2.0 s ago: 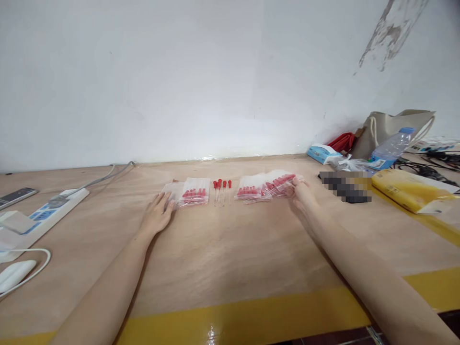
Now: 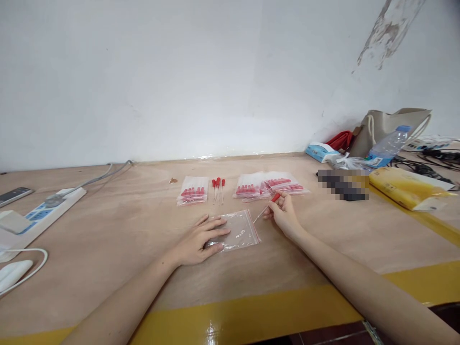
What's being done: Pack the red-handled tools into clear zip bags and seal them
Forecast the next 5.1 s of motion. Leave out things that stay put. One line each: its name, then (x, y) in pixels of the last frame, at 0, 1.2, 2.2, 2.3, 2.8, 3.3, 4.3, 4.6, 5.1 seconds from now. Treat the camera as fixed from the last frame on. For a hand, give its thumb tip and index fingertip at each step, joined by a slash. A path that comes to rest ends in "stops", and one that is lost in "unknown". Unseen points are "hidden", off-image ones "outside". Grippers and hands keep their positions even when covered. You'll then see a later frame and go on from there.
red-handled tool: (267, 207) (241, 233) stops
red-handled tool: (223, 188) (223, 188) (232, 182) (247, 184) (265, 206) (247, 220) (242, 226) stops
red-handled tool: (218, 187) (218, 187) (218, 187) (218, 187) (218, 187) (218, 187) (220, 185) (239, 181) (267, 202)
left hand: (223, 246)/(231, 232) (222, 243)/(230, 226) (221, 239)/(231, 235) (221, 238)/(231, 235) (221, 238)/(230, 231) (222, 238)/(229, 220) (222, 241)/(231, 228) stops
right hand: (267, 202)/(275, 193) (255, 230)/(254, 231) (236, 181)/(240, 168) (247, 183)/(252, 169) (263, 202)/(273, 195) (255, 220)/(255, 218) (215, 184)/(218, 184) (241, 176)/(244, 168) (266, 196)/(273, 194)

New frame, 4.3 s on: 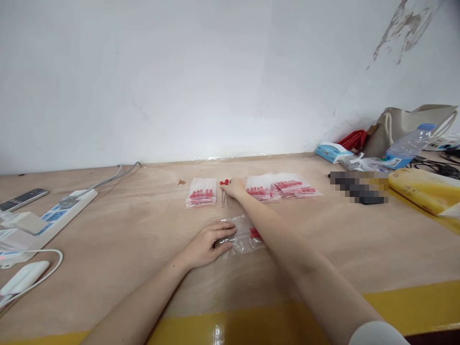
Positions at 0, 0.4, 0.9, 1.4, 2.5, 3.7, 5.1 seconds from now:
red-handled tool: (227, 186) (248, 182) (278, 205) (254, 220) (249, 229) stops
red-handled tool: (224, 189) (224, 189) (224, 189) (224, 189) hidden (264, 215) (244, 219)
red-handled tool: (222, 189) (222, 189) (222, 189) (222, 189) (222, 189) (222, 189) (268, 185)
left hand: (232, 244)/(240, 231) (232, 244)/(239, 231) (231, 243)/(239, 228) (231, 242)/(238, 221) (232, 244)/(240, 230) (233, 242)/(240, 222) (233, 243)/(241, 228)
right hand: (222, 185)/(226, 185) (250, 178)/(253, 169) (277, 199)/(283, 196) (260, 219)/(255, 220) unknown

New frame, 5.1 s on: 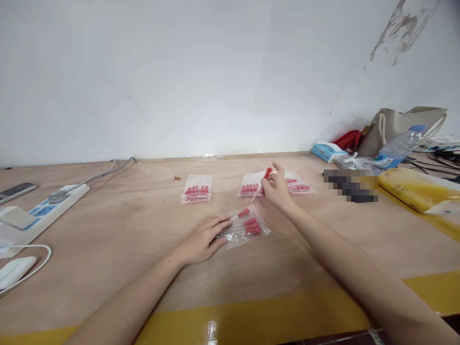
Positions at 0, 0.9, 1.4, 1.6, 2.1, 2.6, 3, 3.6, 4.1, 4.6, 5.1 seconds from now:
clear zip bag: (243, 226) (242, 226) (244, 226) (247, 232) (238, 217) (233, 201) (235, 200) (235, 203) (231, 202) (232, 204) (234, 204)
red-handled tool: (263, 182) (252, 213) (243, 219) (246, 226) hidden hidden hidden hidden hidden hidden hidden
left hand: (227, 239)/(236, 224) (226, 237)/(234, 221) (225, 237)/(234, 221) (223, 235)/(235, 225) (242, 238)/(244, 218) (225, 218)/(231, 209) (220, 216)/(226, 211) (222, 216)/(221, 218) (224, 218)/(223, 220) (222, 218)/(221, 222) (223, 219)/(225, 215)
right hand: (261, 180)/(269, 164) (255, 212)/(254, 210) (255, 208)/(255, 201) (252, 218)/(253, 213) (254, 222)/(256, 219) (251, 214)/(247, 212) (250, 210)/(247, 213) (249, 211)/(250, 217) (232, 214)/(234, 216) (235, 214)/(239, 218) (246, 213)/(244, 210)

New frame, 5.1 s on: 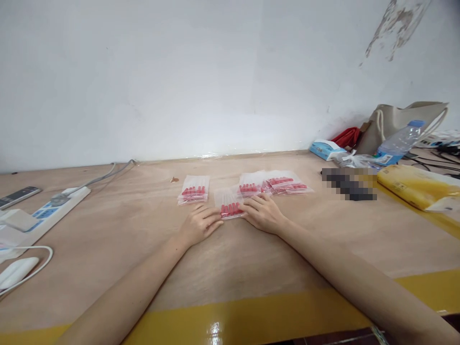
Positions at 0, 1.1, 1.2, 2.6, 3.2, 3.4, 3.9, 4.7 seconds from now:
clear zip bag: (229, 204) (218, 187) stops
zip bag of red tools: (195, 188) (223, 202) (228, 208) (230, 211) (232, 212) (229, 212) (223, 182) (207, 187)
zip bag of red tools: hidden (190, 192) (190, 192) (190, 192) (190, 192) (190, 192) (189, 195) (241, 233)
left hand: (220, 219)/(222, 216) (212, 213)/(219, 205) (220, 219)/(229, 211) (219, 226)/(224, 228) (220, 228)/(223, 230) (222, 229)/(228, 223) (196, 210)/(195, 199) (240, 257)/(246, 245)
right hand: (242, 213)/(240, 210) (239, 218)/(232, 206) (244, 221)/(236, 212) (228, 223)/(232, 229) (252, 221)/(247, 218) (246, 221)/(235, 214) (235, 187)/(229, 179) (250, 227)/(245, 215)

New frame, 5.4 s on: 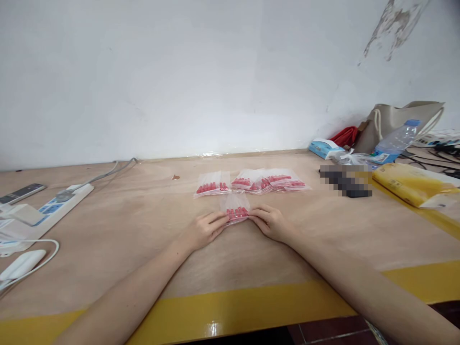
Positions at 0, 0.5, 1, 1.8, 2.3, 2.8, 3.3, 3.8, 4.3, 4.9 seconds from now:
zip bag of red tools: (236, 208) (236, 211) (234, 211) (231, 210) (230, 207) (229, 208) (226, 210) stops
left hand: (225, 225)/(232, 219) (222, 227)/(224, 228) (224, 225)/(224, 229) (220, 226)/(224, 227) (225, 225)/(232, 223) (224, 223)/(230, 220) (223, 225)/(227, 226) (225, 228)/(229, 226) (226, 226)/(231, 225) (213, 222)/(217, 221)
right hand: (253, 219)/(246, 218) (256, 220)/(253, 222) (240, 223)/(239, 223) (237, 223)/(234, 223) (233, 221)/(235, 223) (238, 218)/(237, 219) (242, 217)/(241, 219) (241, 221)/(239, 221) (234, 223)/(235, 225) (239, 219)/(236, 220)

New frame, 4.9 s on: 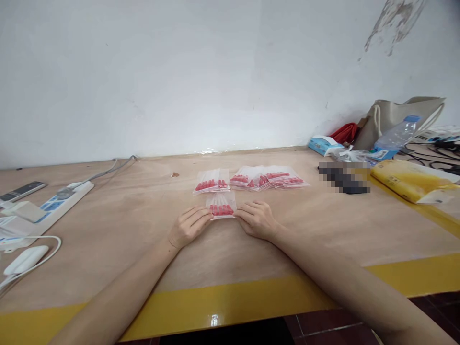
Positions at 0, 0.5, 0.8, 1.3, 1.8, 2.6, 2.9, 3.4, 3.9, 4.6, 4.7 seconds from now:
clear zip bag: (223, 181) (223, 181) (223, 181) (223, 181) (223, 181) (202, 181) stops
zip bag of red tools: (207, 181) (207, 181) (207, 181) (207, 181) (207, 181) (186, 183) stops
zip bag of red tools: (221, 205) (223, 205) (223, 208) (164, 187) (183, 187) (162, 193) stops
zip bag of red tools: (243, 176) (243, 176) (243, 176) (243, 176) (244, 179) (229, 195) (230, 194) (228, 195) (226, 194) stops
left hand: (212, 219)/(216, 218) (209, 218)/(216, 217) (214, 224)/(218, 218) (170, 192)/(178, 186) (198, 196)/(202, 186) (214, 207)/(214, 192) (223, 216)/(225, 208) (218, 208)/(219, 211) (222, 207)/(224, 206) (217, 209)/(221, 207) (214, 207)/(218, 206)
right hand: (237, 215)/(235, 216) (238, 215)/(237, 216) (238, 217)/(235, 219) (241, 189)/(239, 184) (250, 188)/(243, 186) (241, 205)/(232, 204) (244, 204)/(241, 207) (243, 204)/(242, 208) (239, 203)/(239, 206) stops

